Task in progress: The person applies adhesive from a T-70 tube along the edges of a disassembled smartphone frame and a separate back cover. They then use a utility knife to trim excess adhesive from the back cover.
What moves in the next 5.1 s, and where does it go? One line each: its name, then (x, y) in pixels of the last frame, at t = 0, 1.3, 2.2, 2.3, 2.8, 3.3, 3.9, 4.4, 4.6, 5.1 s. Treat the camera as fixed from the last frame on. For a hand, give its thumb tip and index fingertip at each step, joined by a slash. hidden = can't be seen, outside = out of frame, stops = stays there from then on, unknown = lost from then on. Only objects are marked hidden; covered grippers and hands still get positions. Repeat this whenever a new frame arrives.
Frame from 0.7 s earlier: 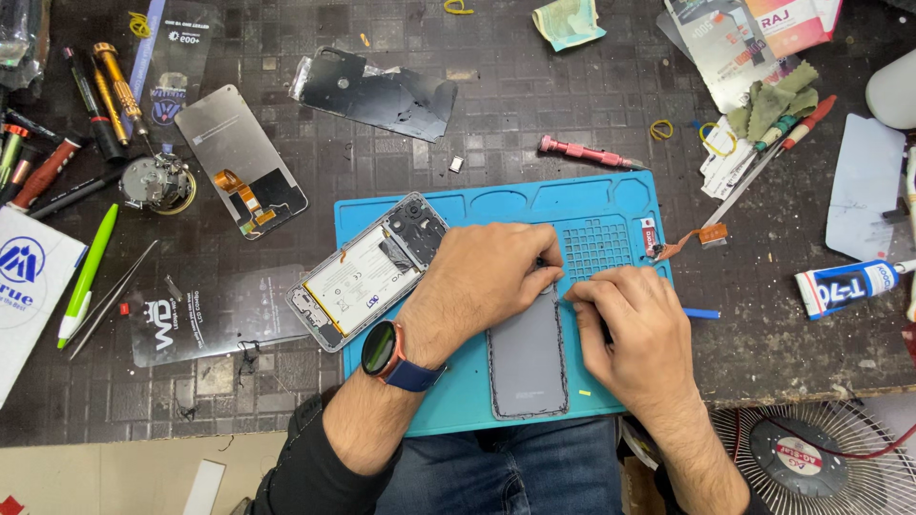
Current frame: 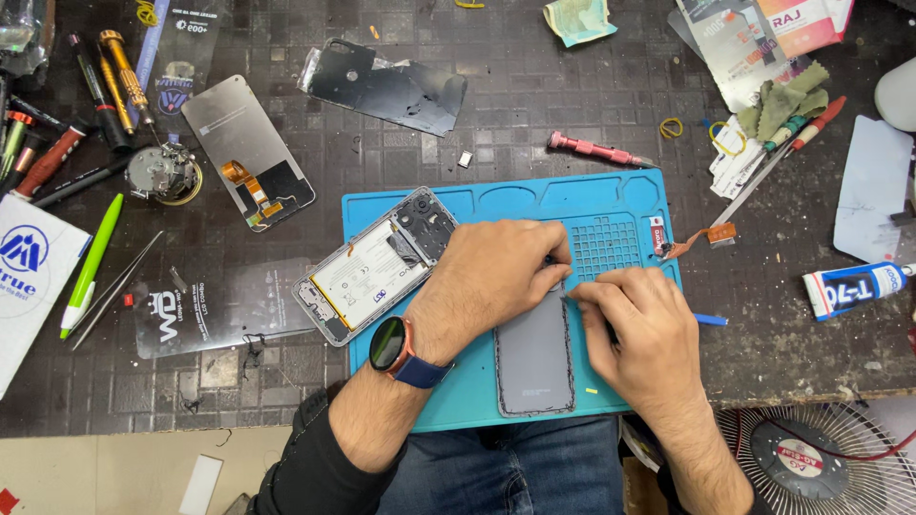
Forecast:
left hand: (565, 273)/(552, 261) (566, 274)/(552, 264) (567, 274)/(553, 266) (566, 274)/(552, 264) (566, 273)/(552, 263) (566, 272)/(552, 264) (566, 274)/(552, 264) (565, 274)/(552, 266) (565, 274)/(552, 264) (567, 306)/(553, 247)
right hand: (587, 305)/(585, 293) (588, 321)/(578, 310) (588, 315)/(583, 305) (587, 316)/(581, 306) (588, 316)/(583, 306) (591, 319)/(582, 310) (591, 325)/(580, 315) (592, 325)/(578, 315) (603, 315)/(596, 308) (620, 291)/(632, 271)

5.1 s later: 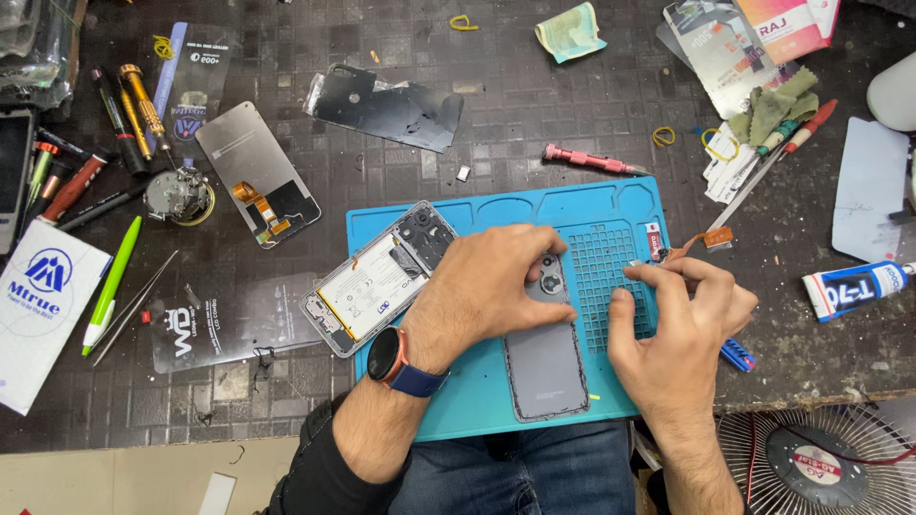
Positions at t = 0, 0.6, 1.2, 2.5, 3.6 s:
gray phone back cover: (542, 348) (558, 368) (566, 388) (558, 362) (559, 362)
blue utility knife: (701, 323) (701, 320) (689, 308) stops
long silver tweezers: (747, 187) (747, 187) (747, 187) (744, 174) (794, 220)
left hand: (568, 312)/(552, 254) (574, 327)/(527, 303) (577, 359)/(560, 332) (535, 323)/(532, 319) (544, 333)/(542, 327)
right hand: (621, 296)/(631, 275) (636, 293)/(643, 273) (719, 303)/(722, 298) (749, 213)/(762, 221) (821, 244)/(822, 223)

